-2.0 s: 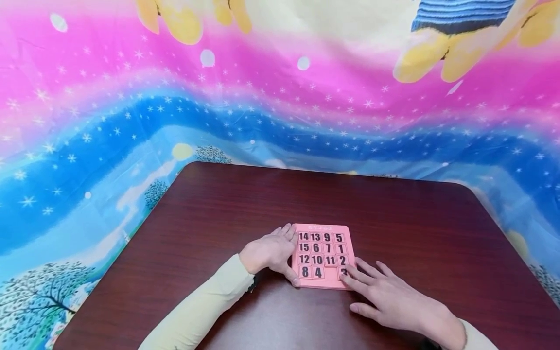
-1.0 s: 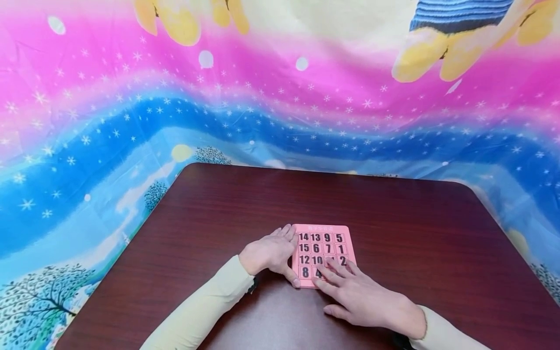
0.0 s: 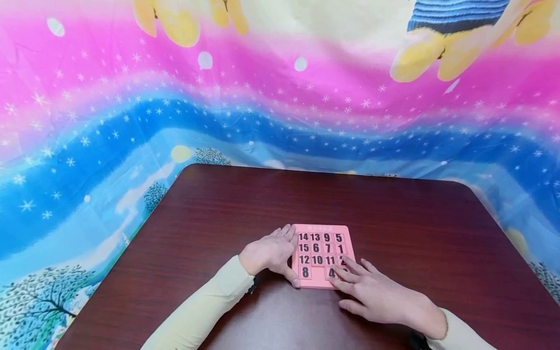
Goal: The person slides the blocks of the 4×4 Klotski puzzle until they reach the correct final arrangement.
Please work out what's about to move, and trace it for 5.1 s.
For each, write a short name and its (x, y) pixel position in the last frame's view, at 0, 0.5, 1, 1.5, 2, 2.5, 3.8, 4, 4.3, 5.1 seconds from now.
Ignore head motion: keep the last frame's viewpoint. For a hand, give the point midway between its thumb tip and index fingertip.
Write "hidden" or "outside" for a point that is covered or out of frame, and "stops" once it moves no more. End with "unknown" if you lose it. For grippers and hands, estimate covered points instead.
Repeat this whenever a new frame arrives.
pink number 8 tile: (305, 272) (305, 271) (306, 273) (319, 272) stops
pink number 12 tile: (304, 260) (304, 260) (304, 260) (304, 260) (304, 260) (304, 261) (305, 273) stops
pink number 15 tile: (304, 248) (304, 248) (304, 248) (304, 248) (304, 248) (304, 248) (304, 248) (304, 248) (304, 248) (304, 259)
right hand: (337, 292) (315, 289) (314, 292) (327, 292) (318, 275) (312, 279) (313, 263) (312, 262) (311, 264) (312, 276)

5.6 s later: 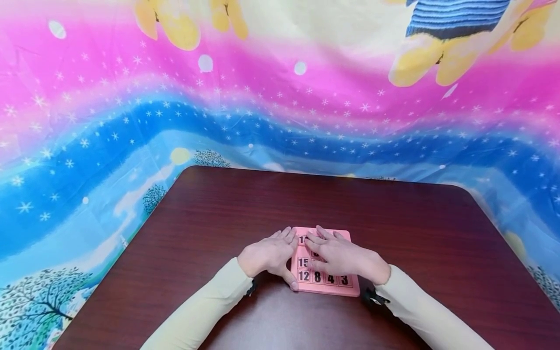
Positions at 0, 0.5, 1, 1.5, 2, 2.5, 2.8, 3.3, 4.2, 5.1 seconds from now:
pink number 13 tile: (315, 241) (315, 241) (315, 241) (314, 240) (314, 240) (305, 240) stops
pink number 9 tile: (327, 240) (327, 240) (327, 240) hidden hidden hidden hidden (327, 242) (322, 241) (315, 240)
right hand: (308, 254) (307, 255) (307, 266) (315, 258) (319, 256) (310, 255) (309, 254) (330, 252) (325, 255) (342, 254)

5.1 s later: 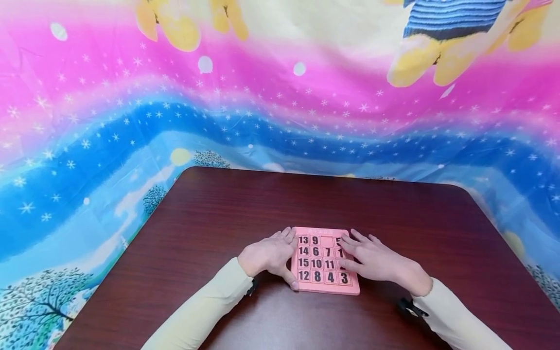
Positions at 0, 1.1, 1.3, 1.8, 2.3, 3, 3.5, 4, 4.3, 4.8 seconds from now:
pink number 5 tile: (339, 241) (327, 241) stops
pink number 1 tile: (340, 253) hidden hidden (340, 252) (340, 250) (338, 241) stops
pink number 2 tile: (341, 264) (341, 264) (341, 264) (341, 264) (341, 264) (341, 264) (342, 264) (341, 253) stops
right hand: (342, 254) (332, 257) (334, 258) (342, 269) (342, 264) (345, 273) (346, 281) (345, 270) (347, 277) (349, 302)

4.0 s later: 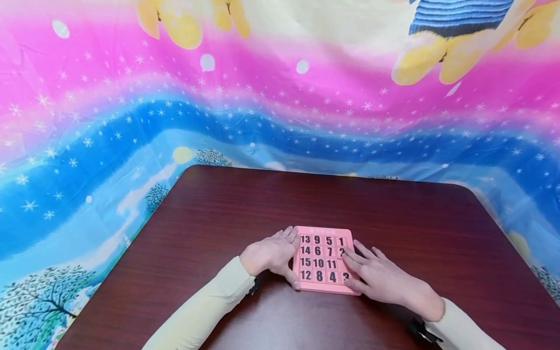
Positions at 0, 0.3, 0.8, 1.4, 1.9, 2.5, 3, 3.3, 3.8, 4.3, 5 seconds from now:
pink number 4 tile: (333, 277) (333, 277) (333, 277) (333, 277) (333, 276) (344, 278) (345, 277) hidden hidden hidden hidden
pink number 8 tile: (319, 276) (319, 276) (319, 276) (319, 276) (319, 276) (319, 276) (319, 276) (319, 276) (321, 276) (333, 277) hidden
pink number 3 tile: (347, 277) (347, 277) (346, 278) (344, 265) stops
right hand: (347, 270) (349, 277) (351, 302) (350, 286) (340, 295) (345, 298) (346, 298) (332, 298) (325, 297) (337, 297) (319, 293)

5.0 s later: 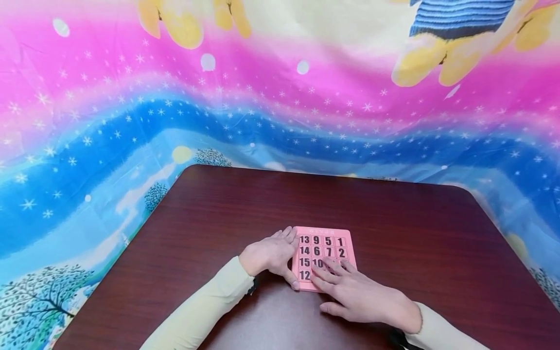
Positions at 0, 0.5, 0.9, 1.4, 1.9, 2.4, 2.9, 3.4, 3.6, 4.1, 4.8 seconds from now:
pink number 12 tile: (304, 275) (307, 275) (318, 276) stops
pink number 15 tile: (304, 262) (304, 262) (304, 262) (304, 262) (304, 263) (304, 273) stops
right hand: (318, 294) (315, 294) (326, 295) (317, 284) (311, 281) (311, 292) (312, 291) (311, 267) (311, 266) (310, 270) (312, 275)

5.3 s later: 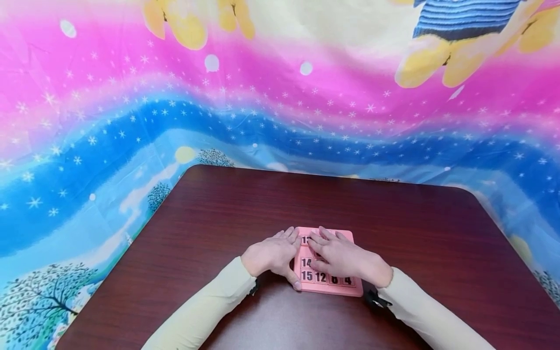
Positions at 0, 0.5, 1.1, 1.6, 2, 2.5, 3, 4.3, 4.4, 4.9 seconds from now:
pink number 9 tile: hidden hidden (317, 239) (318, 240) (310, 239) stops
pink number 5 tile: hidden hidden hidden hidden hidden hidden (330, 241) (318, 241) stops
right hand: (312, 253) (311, 260) (319, 257) (320, 255) (313, 255) (319, 253) (336, 259) (333, 256) (338, 257) (347, 259)

